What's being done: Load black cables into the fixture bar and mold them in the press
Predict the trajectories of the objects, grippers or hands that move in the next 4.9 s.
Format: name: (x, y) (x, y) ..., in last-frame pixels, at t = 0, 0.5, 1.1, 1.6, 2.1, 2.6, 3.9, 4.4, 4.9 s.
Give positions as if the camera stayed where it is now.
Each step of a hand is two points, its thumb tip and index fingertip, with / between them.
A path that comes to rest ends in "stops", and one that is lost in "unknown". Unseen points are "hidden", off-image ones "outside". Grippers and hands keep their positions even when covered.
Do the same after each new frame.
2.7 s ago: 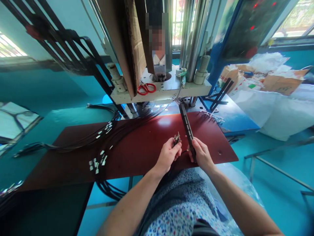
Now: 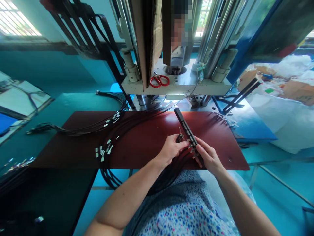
left hand: (192, 141)/(186, 143) (190, 141)/(184, 143) (174, 133)/(174, 134) (184, 134)/(181, 141) (184, 135)/(181, 139) (184, 133)/(180, 138) (177, 125)/(175, 131) (174, 131)/(170, 136) (174, 131)/(172, 136)

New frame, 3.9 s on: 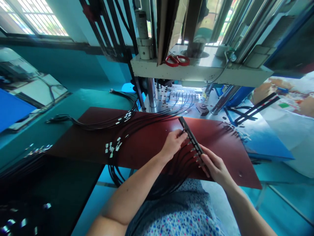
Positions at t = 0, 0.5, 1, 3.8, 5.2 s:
black fixture bar: (194, 144) (194, 144) (194, 145) (203, 155) (203, 155)
black fixture bar: (184, 94) (184, 94) (184, 94) (184, 92) (254, 149)
bunch of black cables: (166, 187) (165, 186) (167, 185) (135, 134) hidden
bunch of black cables: (138, 125) (138, 125) (138, 125) (181, 132) (175, 180)
left hand: (188, 132)/(185, 138) (184, 137)/(180, 142) (184, 138)/(181, 142) (191, 124)/(196, 128) (194, 208)/(183, 199)
right hand: (202, 155)/(196, 145) (204, 155)/(197, 146) (204, 156)/(196, 147) (204, 90)/(201, 93) (260, 146)/(256, 146)

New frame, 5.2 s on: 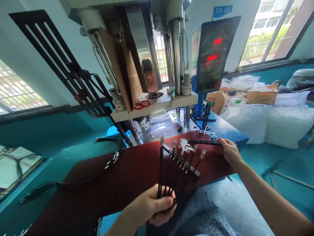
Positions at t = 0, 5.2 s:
black fixture bar: (204, 142) (194, 147)
left hand: (173, 202)/(171, 205) (157, 131)/(161, 124)

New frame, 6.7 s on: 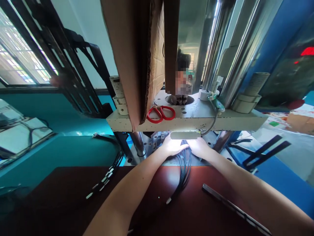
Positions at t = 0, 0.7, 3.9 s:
left hand: (188, 145)/(187, 137) (173, 145)/(173, 135) unknown
right hand: (191, 143)/(185, 141) (183, 142)/(175, 140) (194, 136)/(191, 136)

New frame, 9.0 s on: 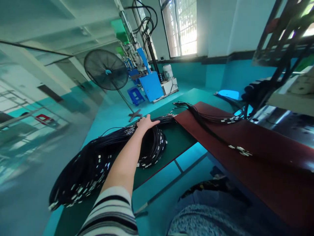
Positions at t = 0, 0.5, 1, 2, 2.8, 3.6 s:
bunch of black cables: hidden (137, 117) (198, 139) outside (311, 226) (308, 229)
left hand: (158, 121)/(149, 117) (144, 119)/(144, 117) (227, 144)/(232, 146) unknown

